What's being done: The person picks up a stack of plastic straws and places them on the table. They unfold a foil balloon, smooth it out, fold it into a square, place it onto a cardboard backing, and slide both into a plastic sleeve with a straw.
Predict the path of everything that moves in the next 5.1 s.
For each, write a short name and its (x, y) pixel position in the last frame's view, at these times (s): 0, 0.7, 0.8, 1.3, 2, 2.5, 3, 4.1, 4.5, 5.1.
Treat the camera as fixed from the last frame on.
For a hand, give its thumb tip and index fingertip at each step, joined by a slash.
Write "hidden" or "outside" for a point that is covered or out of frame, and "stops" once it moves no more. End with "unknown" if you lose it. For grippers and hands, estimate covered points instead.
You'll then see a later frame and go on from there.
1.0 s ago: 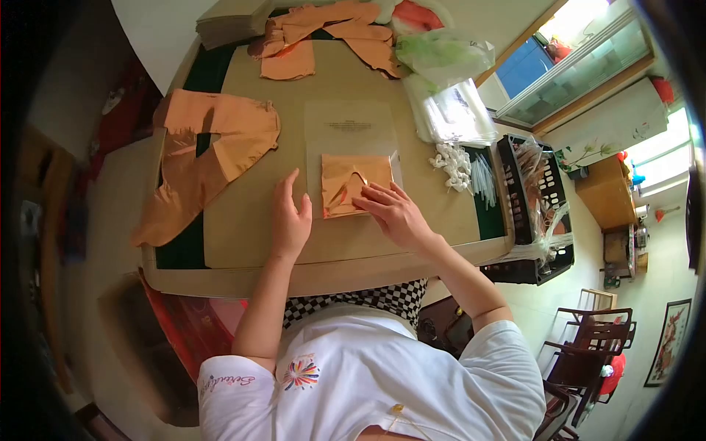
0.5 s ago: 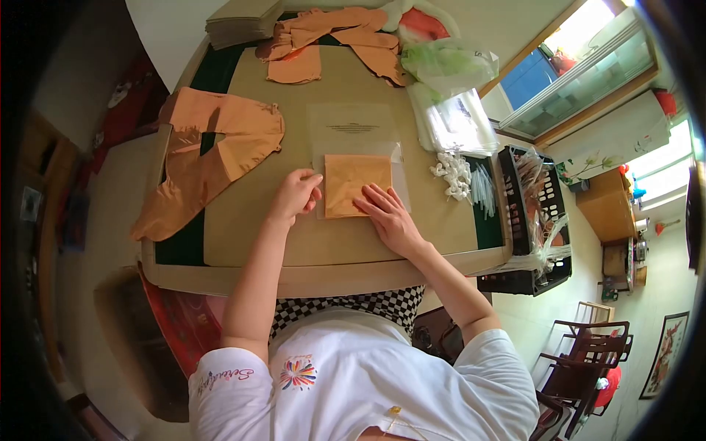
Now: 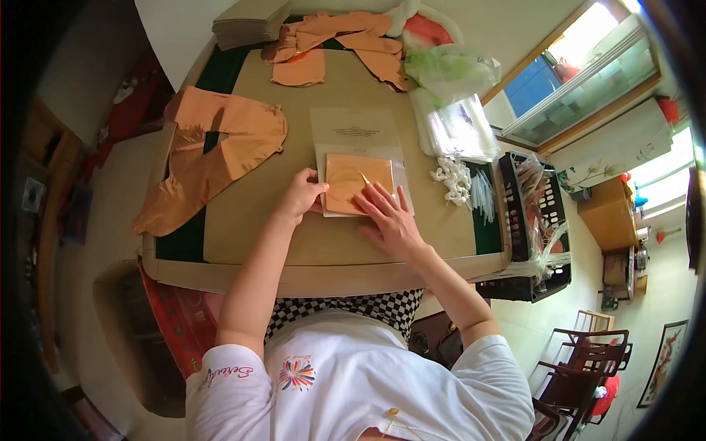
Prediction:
folded copper foil balloon with cardboard backing: (359, 184) (341, 171) (342, 171) (345, 156) (345, 181) (349, 180) stops
clear plastic sleeve with printed text: (357, 154) (346, 150) (348, 152) (349, 162) (350, 179) stops
small white ribbon bundle: hidden hidden hidden hidden hidden hidden (447, 170) (361, 228) (356, 214) hidden
left hand: (326, 181)/(324, 179) (343, 165)/(347, 161) (349, 172)/(353, 168) (358, 195)/(365, 187) (333, 215)/(346, 197) (335, 214)/(344, 196) (336, 210)/(348, 194) stops
right hand: (371, 221)/(362, 195) (367, 208)/(351, 182) (364, 205)/(348, 180) (359, 195)/(361, 186) (368, 236)/(361, 216) (381, 226)/(374, 209) (443, 168)/(443, 164) (373, 244)/(364, 229) (359, 249)/(353, 226) (346, 223)/(349, 205)

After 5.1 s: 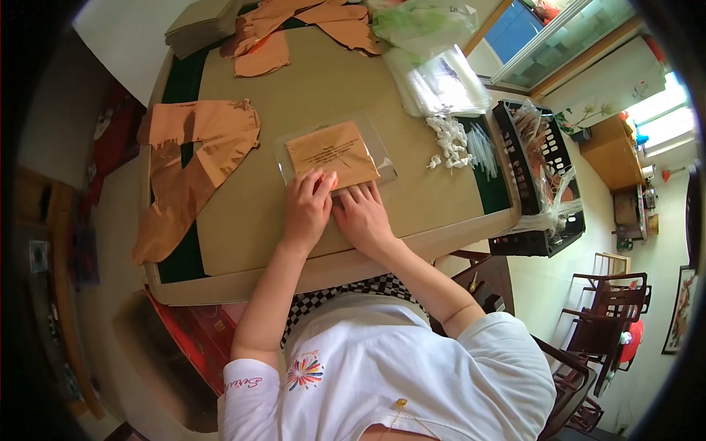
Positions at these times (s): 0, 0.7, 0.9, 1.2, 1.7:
translucent plastic straw: hidden (486, 168) (471, 174) (402, 187) (381, 171)
right hand: (338, 207)/(338, 187) (489, 177)/(493, 180) (470, 184)/(472, 184) (416, 205)/(421, 204) (392, 191)/(395, 189)

